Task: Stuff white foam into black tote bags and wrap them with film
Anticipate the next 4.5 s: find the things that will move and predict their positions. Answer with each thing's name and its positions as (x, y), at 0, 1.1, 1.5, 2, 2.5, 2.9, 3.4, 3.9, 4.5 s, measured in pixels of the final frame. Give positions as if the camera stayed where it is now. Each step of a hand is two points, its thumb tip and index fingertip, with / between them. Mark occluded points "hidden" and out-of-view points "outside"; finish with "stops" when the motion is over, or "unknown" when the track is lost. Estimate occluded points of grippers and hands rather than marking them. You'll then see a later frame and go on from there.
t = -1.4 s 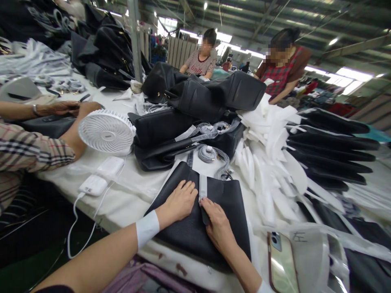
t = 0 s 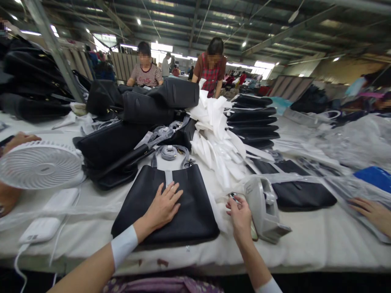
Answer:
translucent film strip: (222, 213) (215, 216) (213, 213) (217, 206) (214, 209) (223, 201) (221, 198) (224, 199) (221, 204)
left hand: (179, 204)/(184, 193) (218, 207)/(215, 206) (217, 198)/(210, 203) (218, 200)/(212, 203) (216, 200)/(214, 201) (211, 219)/(215, 204) (211, 218)/(215, 203) (211, 218)/(214, 203) (210, 218)/(208, 197)
right hand: (230, 197)/(230, 196) (215, 222)/(212, 223) (219, 223)/(214, 225) (214, 210)/(211, 214) (209, 216)/(206, 216) (224, 199)/(222, 209) (226, 193)/(230, 191) (233, 193)/(236, 200) (218, 203)/(223, 210)

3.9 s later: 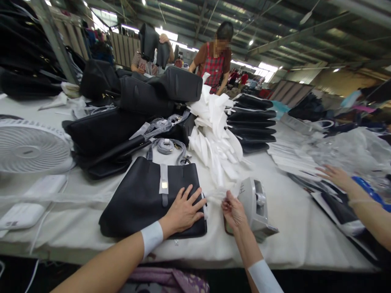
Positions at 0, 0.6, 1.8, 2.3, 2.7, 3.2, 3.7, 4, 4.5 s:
translucent film strip: (217, 196) (214, 201) (182, 193) (178, 195) (176, 195) (174, 193) stops
long translucent film strip: (67, 199) (67, 199) (67, 199) (67, 199) (67, 199) (67, 199) (67, 199) (111, 193) (62, 188)
left hand: (203, 214)/(207, 199) (202, 214)/(201, 194) (157, 202)/(160, 190) (154, 194)/(144, 174) (140, 183)/(139, 179) (143, 186)/(143, 187) (93, 192)/(87, 194) (114, 184)/(109, 191) (38, 183)/(43, 181)
right hand: (227, 191)/(229, 198) (212, 200)/(217, 208) (157, 186)/(165, 200) (156, 200)/(157, 200) (156, 193)/(159, 197) (154, 191)/(157, 193) (149, 192)/(149, 191) stops

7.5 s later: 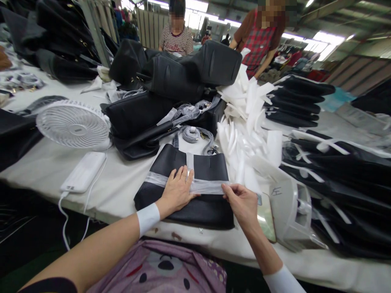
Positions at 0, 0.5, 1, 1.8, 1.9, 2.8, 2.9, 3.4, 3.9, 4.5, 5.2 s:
long translucent film strip: (185, 184) (185, 185) (185, 185) (184, 187) (184, 186) (178, 188) (178, 188) (179, 188) (179, 188) (182, 186) (182, 186)
left hand: (199, 193)/(193, 171) (202, 197)/(196, 170) (209, 209)/(216, 196) (220, 215)/(222, 194) (220, 216)/(223, 194) (221, 219)/(224, 199) (221, 219)/(224, 199) (218, 216)/(223, 199) (217, 216)/(223, 199) (220, 217)/(223, 198) (220, 215)/(224, 196)
right hand: (221, 184)/(222, 192) (222, 187)/(227, 187) (224, 190)/(228, 190) (225, 206)/(221, 193) (223, 206)/(220, 193) (308, 225)/(309, 232) (311, 227)/(314, 233) (329, 269)/(330, 272) (320, 264)/(310, 266) (268, 250)/(267, 255) (222, 190)/(227, 199)

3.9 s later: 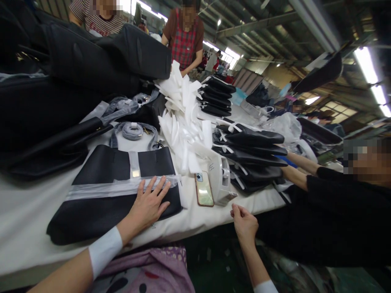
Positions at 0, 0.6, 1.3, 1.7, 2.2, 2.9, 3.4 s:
black tote bag with gold clasp: (121, 191) (121, 191) (121, 191) (121, 191) (121, 191) (121, 191) (134, 192)
long translucent film strip: (121, 188) (127, 185) (129, 185) (129, 185) (130, 185) (132, 185) (136, 181)
left hand: (168, 200)/(171, 183) (170, 200)/(171, 182) (169, 198)/(171, 180) (170, 199)/(172, 181) (171, 196)/(165, 175) (173, 194)/(165, 174) (155, 182)/(148, 165)
right hand: (235, 202)/(232, 206) (204, 209)/(205, 213) (169, 176)/(175, 182) (169, 177)/(175, 180) (176, 176)/(174, 175) (178, 172)/(177, 174) (190, 173)/(187, 172)

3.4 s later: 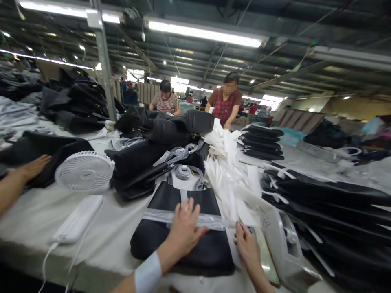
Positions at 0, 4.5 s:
black tote bag: (147, 181) (147, 172)
left hand: (200, 223)/(193, 204) (133, 181)/(134, 179)
right hand: (233, 223)/(230, 222) (184, 184)/(185, 189)

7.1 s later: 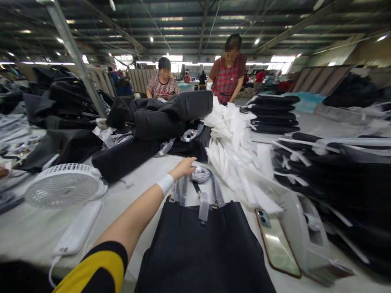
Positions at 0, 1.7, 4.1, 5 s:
black tote bag: (205, 248) (142, 214) stops
left hand: (195, 169)/(197, 161) (158, 220)/(160, 203) (28, 210)/(27, 212) unknown

